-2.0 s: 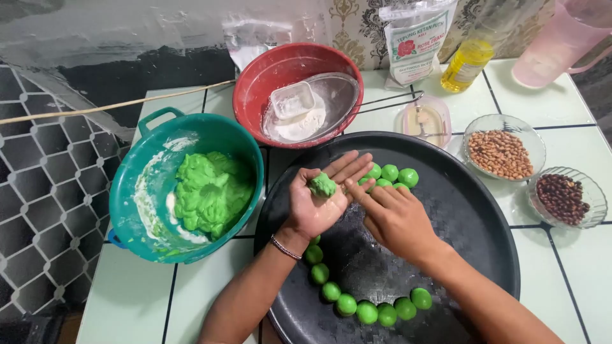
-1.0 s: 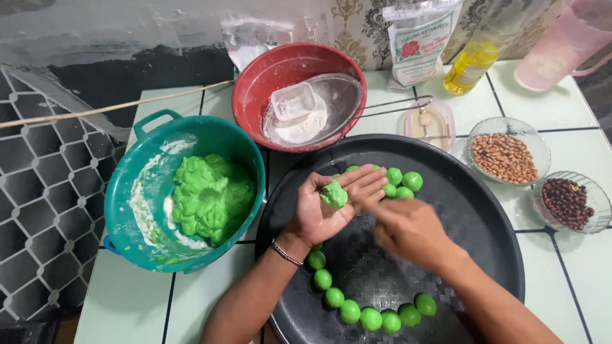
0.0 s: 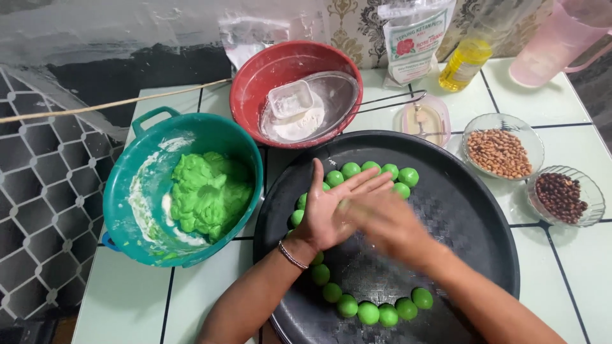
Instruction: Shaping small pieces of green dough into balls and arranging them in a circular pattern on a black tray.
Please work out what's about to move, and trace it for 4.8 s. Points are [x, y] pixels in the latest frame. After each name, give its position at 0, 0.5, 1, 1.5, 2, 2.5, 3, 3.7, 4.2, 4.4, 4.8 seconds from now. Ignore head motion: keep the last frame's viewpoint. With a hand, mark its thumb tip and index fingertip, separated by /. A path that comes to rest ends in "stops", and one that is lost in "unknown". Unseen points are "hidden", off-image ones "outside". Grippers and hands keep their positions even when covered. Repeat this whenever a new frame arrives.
small piece of green dough: [353, 202] [361, 208] [376, 220] hidden hidden hidden [379, 222] [337, 192] [366, 184] [374, 204] [419, 180]
left hand: [311, 160]/[377, 169] [324, 165]/[383, 179] [336, 176]/[391, 193] [309, 172]/[391, 175] [330, 175]/[390, 185] [343, 176]/[392, 194] [367, 190]/[404, 199] [359, 185]/[360, 183] [363, 190]/[358, 177] [378, 215]/[371, 199] [372, 200]/[379, 172]
right hand: [356, 222]/[339, 210] [371, 214]/[360, 188] [389, 213]/[383, 179] [370, 243]/[352, 223] [345, 288]/[318, 251] [344, 251]/[327, 230] [357, 233]/[354, 224] [365, 216]/[365, 211] [375, 202]/[387, 180] [377, 206]/[373, 185] [404, 184]/[408, 162]

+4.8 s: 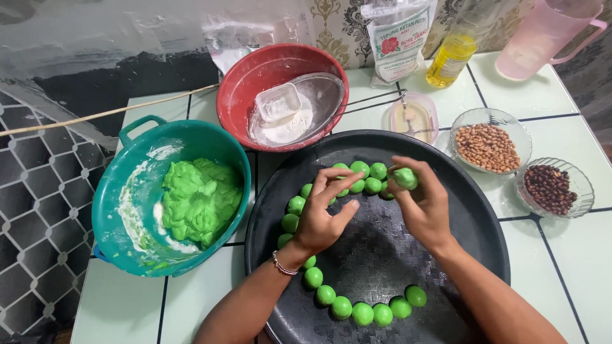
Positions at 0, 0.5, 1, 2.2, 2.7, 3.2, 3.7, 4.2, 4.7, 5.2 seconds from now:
small piece of green dough: [404, 178] [400, 196] [393, 195] [383, 202] [342, 195] [349, 205] [358, 217] [367, 230] [351, 226] [353, 215]
left hand: [358, 200]/[363, 172] [350, 220]/[376, 189] [351, 214]/[375, 187] [354, 197]/[358, 172] [349, 187]/[355, 194] [321, 191]/[375, 183] [336, 217]/[384, 203] [331, 182]/[399, 193] [312, 172]/[377, 184] [290, 166]/[334, 165]
right hand: [390, 182]/[393, 160] [388, 197]/[384, 169] [382, 195]/[379, 164] [380, 208]/[366, 174] [363, 212]/[365, 170] [323, 267]/[297, 241] [343, 236]/[327, 220] [363, 229]/[358, 197] [350, 210]/[338, 186] [342, 202]/[327, 179]

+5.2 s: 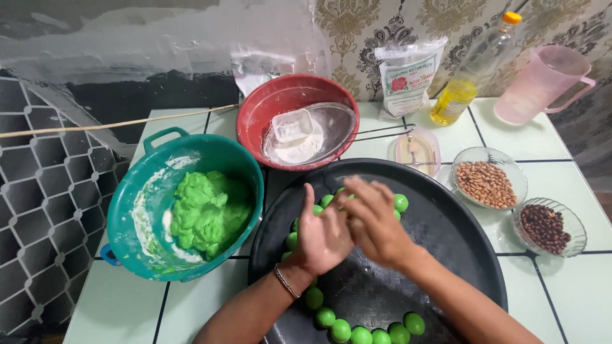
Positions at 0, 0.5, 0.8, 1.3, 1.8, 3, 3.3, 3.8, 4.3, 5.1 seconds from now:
small piece of green dough: [363, 235] [365, 226] [366, 221] [358, 229] [350, 237] hidden hidden [364, 230] [369, 224] [365, 227]
left hand: [306, 184]/[347, 186] [300, 178]/[361, 173] [315, 181]/[362, 189] [321, 181]/[373, 186] [321, 184]/[375, 191] [324, 183]/[374, 211] [329, 191]/[387, 206] [319, 187]/[378, 204] [355, 219]/[380, 211] [309, 189]/[373, 192]
right hand: [354, 221]/[341, 198] [365, 253]/[335, 207] [356, 223]/[352, 195] [348, 243]/[341, 230] [342, 251]/[323, 241] [356, 225]/[347, 207] [346, 226]/[345, 201] [363, 213]/[357, 188] [365, 238]/[354, 197] [370, 234]/[360, 210]

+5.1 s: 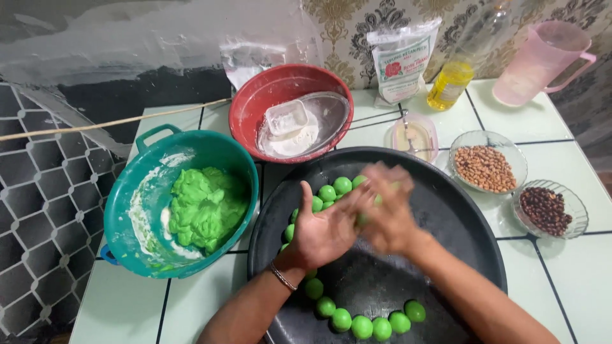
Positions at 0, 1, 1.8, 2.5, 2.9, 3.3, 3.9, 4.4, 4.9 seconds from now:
small piece of green dough: [361, 219] [336, 259] [347, 242] [366, 209] [360, 216] [355, 207] [349, 194] [351, 199] [349, 202]
left hand: [304, 183]/[369, 184] [322, 191]/[367, 189] [323, 190]/[378, 198] [309, 184]/[368, 190] [309, 185]/[368, 193] [313, 182]/[374, 188] [346, 198]/[347, 188] [349, 199]/[346, 188] [348, 197]/[349, 201]
right hand: [366, 226]/[355, 203] [330, 303]/[294, 307] [325, 293]/[310, 287] [364, 192]/[370, 163] [359, 204]/[355, 180] [355, 197]/[359, 166] [349, 205]/[350, 186] [358, 200]/[354, 188] [351, 204]/[349, 213]

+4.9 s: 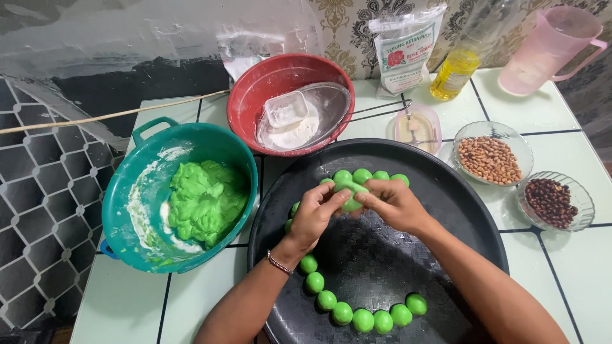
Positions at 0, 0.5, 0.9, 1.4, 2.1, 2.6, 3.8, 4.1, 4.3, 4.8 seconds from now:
left hand: [349, 191]/[350, 194] [354, 198]/[351, 197] [346, 193]/[346, 189] [341, 187]/[342, 185] [353, 198]/[346, 190] [346, 189]/[339, 174] [338, 183]/[339, 172] [353, 194]/[354, 197] [347, 191]/[346, 186] [342, 190]/[344, 191]
right hand: [352, 198]/[351, 207] [359, 190]/[359, 214] [357, 188]/[362, 206] [360, 190]/[345, 182] [358, 189]/[350, 191] [356, 189]/[348, 185] [353, 195]/[347, 188] [367, 186]/[356, 177] [361, 185]/[355, 180] [363, 185]/[353, 185]

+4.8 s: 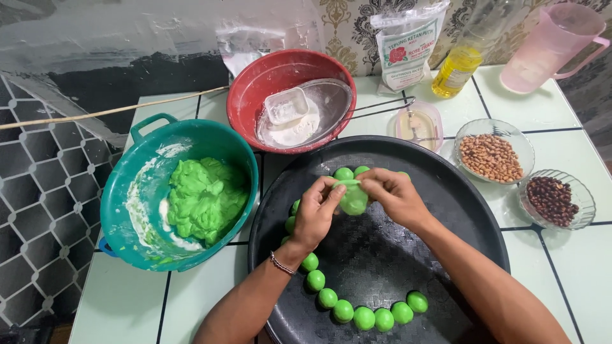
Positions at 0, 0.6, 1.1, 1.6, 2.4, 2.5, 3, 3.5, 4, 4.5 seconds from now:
left hand: [343, 188]/[345, 189] [351, 190]/[352, 185] [347, 190]/[343, 178] [353, 196]/[350, 188] [350, 195]/[348, 189] [345, 188]/[345, 186] [349, 195]/[344, 188] [343, 185]/[346, 184] [337, 182]/[343, 178] [355, 193]/[358, 191]
right hand: [364, 183]/[354, 182] [361, 186]/[356, 183] [364, 182]/[355, 179] [362, 185]/[350, 178] [356, 190]/[350, 178] [358, 190]/[353, 182] [362, 186]/[357, 186] [361, 189]/[353, 185] [358, 187]/[355, 199] [362, 187]/[354, 187]

